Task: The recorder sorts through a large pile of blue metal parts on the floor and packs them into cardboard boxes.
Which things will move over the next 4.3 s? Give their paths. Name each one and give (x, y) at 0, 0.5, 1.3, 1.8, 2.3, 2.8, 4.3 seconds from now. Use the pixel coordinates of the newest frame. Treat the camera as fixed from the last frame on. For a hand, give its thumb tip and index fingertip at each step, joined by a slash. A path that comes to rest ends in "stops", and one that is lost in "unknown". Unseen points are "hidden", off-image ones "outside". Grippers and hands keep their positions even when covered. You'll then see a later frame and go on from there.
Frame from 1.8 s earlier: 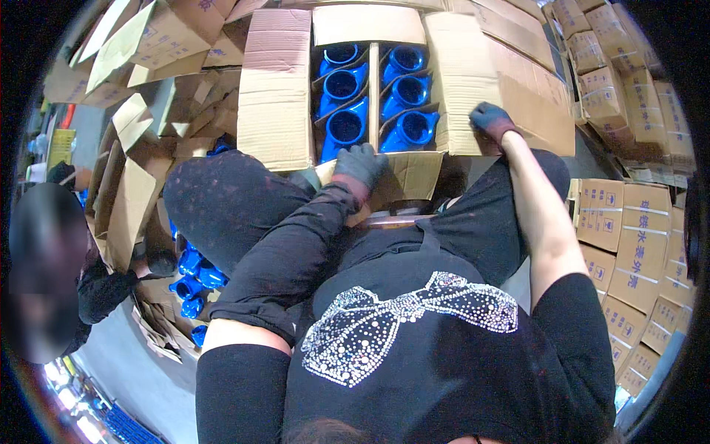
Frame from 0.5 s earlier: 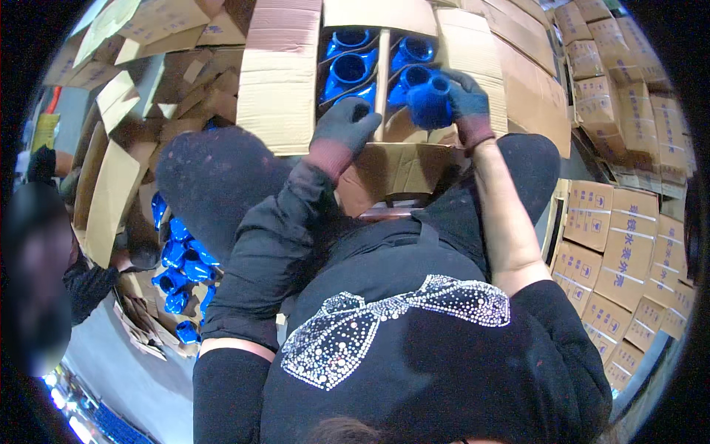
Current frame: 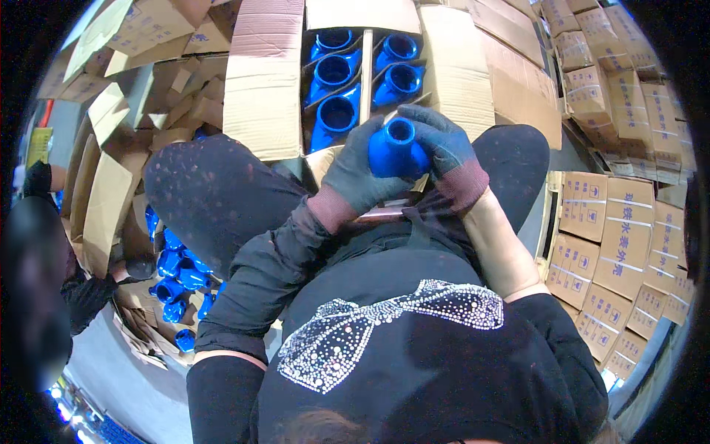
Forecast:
blue metal housing: (397, 150) (402, 160) (404, 161) (404, 161) (400, 120) (333, 135) (136, 163)
left hand: (408, 187)/(379, 119) (410, 193)/(394, 130) (412, 186)/(396, 136) (410, 188)/(397, 140) (408, 156)/(379, 98) (297, 102)/(343, 93) (121, 170)/(139, 136)
right hand: (412, 125)/(401, 113) (417, 138)/(408, 126) (418, 142)/(408, 132) (415, 147)/(405, 137) (417, 123)/(401, 113) (372, 79)/(348, 69) (337, 118)/(334, 105)

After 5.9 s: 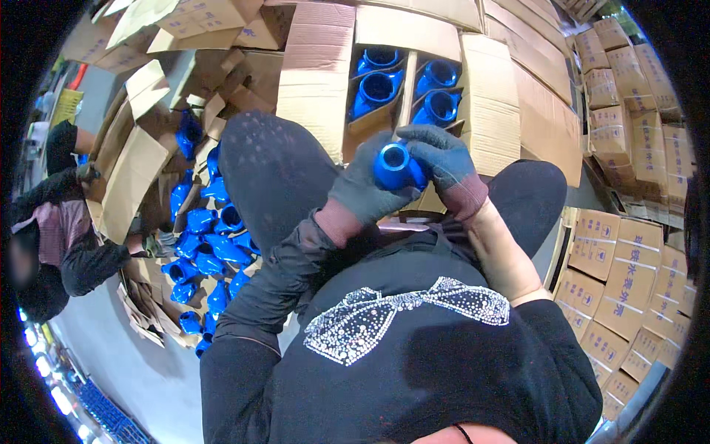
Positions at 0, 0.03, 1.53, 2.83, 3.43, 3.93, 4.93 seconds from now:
blue metal housing: (397, 166) (400, 169) (399, 178) (399, 181) (406, 184) (396, 167) (384, 164)
left hand: (414, 193)/(389, 134) (416, 196)/(391, 138) (412, 199)/(396, 152) (415, 192)/(397, 165) (417, 196)/(405, 167) (410, 172)/(393, 156) (369, 128)/(397, 131)
right hand: (410, 145)/(400, 133) (412, 147)/(402, 136) (410, 161)/(401, 151) (405, 172)/(398, 168) (405, 168)/(400, 165) (393, 187)/(392, 158) (405, 142)/(396, 123)

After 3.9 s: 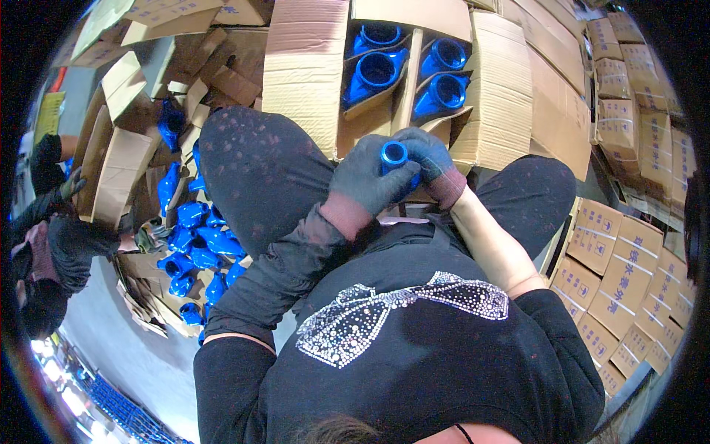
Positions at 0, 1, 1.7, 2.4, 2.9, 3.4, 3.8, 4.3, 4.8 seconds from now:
blue metal housing: (397, 163) (385, 165) (348, 153) (188, 119) (185, 98) stops
blue metal housing: (374, 74) (374, 74) (374, 74) (374, 74) (375, 74) (386, 110) (394, 162) (390, 169) (390, 168)
small cardboard divider: (371, 102) (371, 102) (371, 102) (371, 102) (371, 102) (397, 151) (401, 213) (397, 223) (402, 215)
left hand: (413, 172)/(393, 152) (367, 124)/(400, 125) (280, 116)/(339, 104) (191, 106)/(200, 99) (172, 101)/(187, 90) (381, 144)/(352, 83) (409, 197)/(378, 128) (406, 203)/(375, 138) (405, 199)/(375, 140)
right hand: (393, 183)/(393, 152) (409, 144)/(398, 119) (405, 116)/(404, 97) (374, 150)/(364, 134) (369, 87)/(373, 78) (410, 111)/(403, 121) (426, 170)/(411, 163) (416, 177)/(403, 171) (408, 177)/(405, 171)

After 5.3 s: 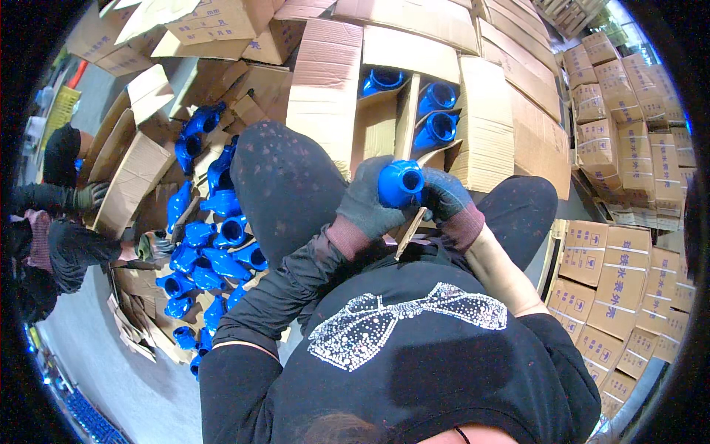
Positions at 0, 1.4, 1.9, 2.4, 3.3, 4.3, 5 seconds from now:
blue metal housing: (401, 184) (368, 157) (369, 156) (402, 156) (376, 217) (170, 216) (183, 186)
blue metal housing: (383, 81) (383, 81) (383, 81) (383, 81) (383, 81) (383, 81) (391, 102)
small cardboard divider: (410, 229) (355, 205) (334, 194) (365, 156) (345, 146) hidden hidden
left hand: (412, 211)/(390, 162) (370, 162)/(386, 161) (341, 145)/(388, 153) (349, 160)/(379, 144) (362, 198)/(374, 148) (181, 210)/(171, 211) (231, 115)/(232, 101)
right hand: (413, 193)/(407, 183) (395, 203)/(391, 172) (379, 217)/(383, 167) (395, 175)/(389, 163) (388, 183)/(376, 155) (379, 109)/(382, 99) (410, 108)/(402, 103)

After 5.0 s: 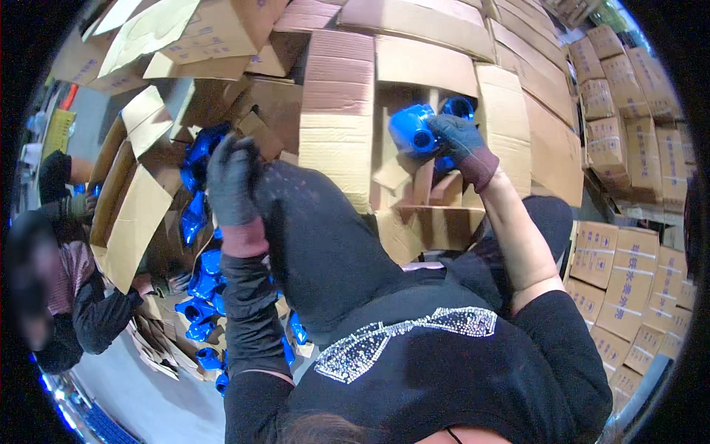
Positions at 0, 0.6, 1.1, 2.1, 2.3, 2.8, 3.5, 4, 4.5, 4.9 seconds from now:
blue metal housing: (414, 130) (418, 193) (386, 164) (403, 180) (399, 184) (398, 194) (396, 194) (354, 204) (197, 212) (196, 238)
blue metal housing: (446, 163) (446, 163) (446, 163) (446, 163) (446, 163) (446, 163) (446, 163) (446, 163) (446, 163) (462, 150)
left hand: (243, 158)/(240, 138) (433, 213)/(403, 159) (411, 180)/(378, 147) (428, 197)/(403, 162) (411, 184)/(397, 158) (372, 156)/(403, 156) (370, 153)/(404, 157) (325, 176)/(359, 150) (211, 207)/(210, 205) (203, 236)/(195, 234)
right hand: (432, 133)/(423, 127) (430, 171)/(420, 183) (433, 148)/(429, 133) (421, 185)/(410, 174) (427, 190)/(414, 177) (423, 198)/(411, 179) (410, 187)/(404, 180) (403, 203)/(394, 181) (433, 157)/(423, 153) (473, 151)/(471, 144)

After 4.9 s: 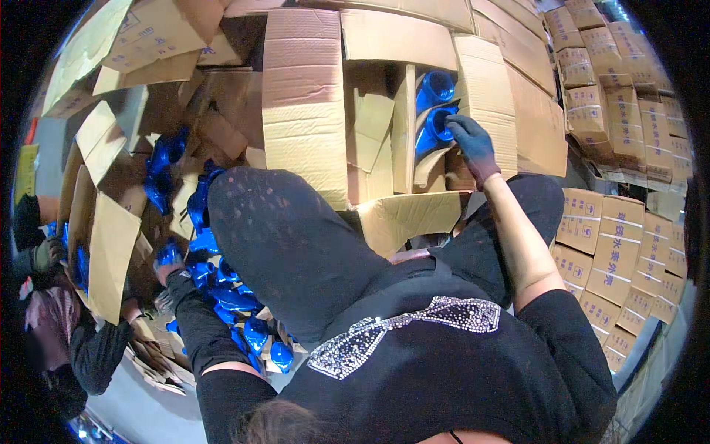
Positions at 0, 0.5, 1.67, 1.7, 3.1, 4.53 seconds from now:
blue metal housing: (437, 128) (437, 133) (432, 199) (431, 199) (395, 222) hidden
blue metal housing: (435, 89) (435, 89) (435, 89) (435, 89) (435, 89) (426, 100)
left hand: (176, 253)/(167, 254) (179, 174)/(177, 149) (436, 219)/(419, 170) (437, 219)/(419, 169) (359, 170)/(402, 151) (162, 212)/(169, 190)
right hand: (450, 128)/(447, 121) (448, 130)/(438, 134) (450, 193)/(435, 196) (450, 193)/(435, 195) (427, 206)/(414, 179) (430, 100)/(431, 99)

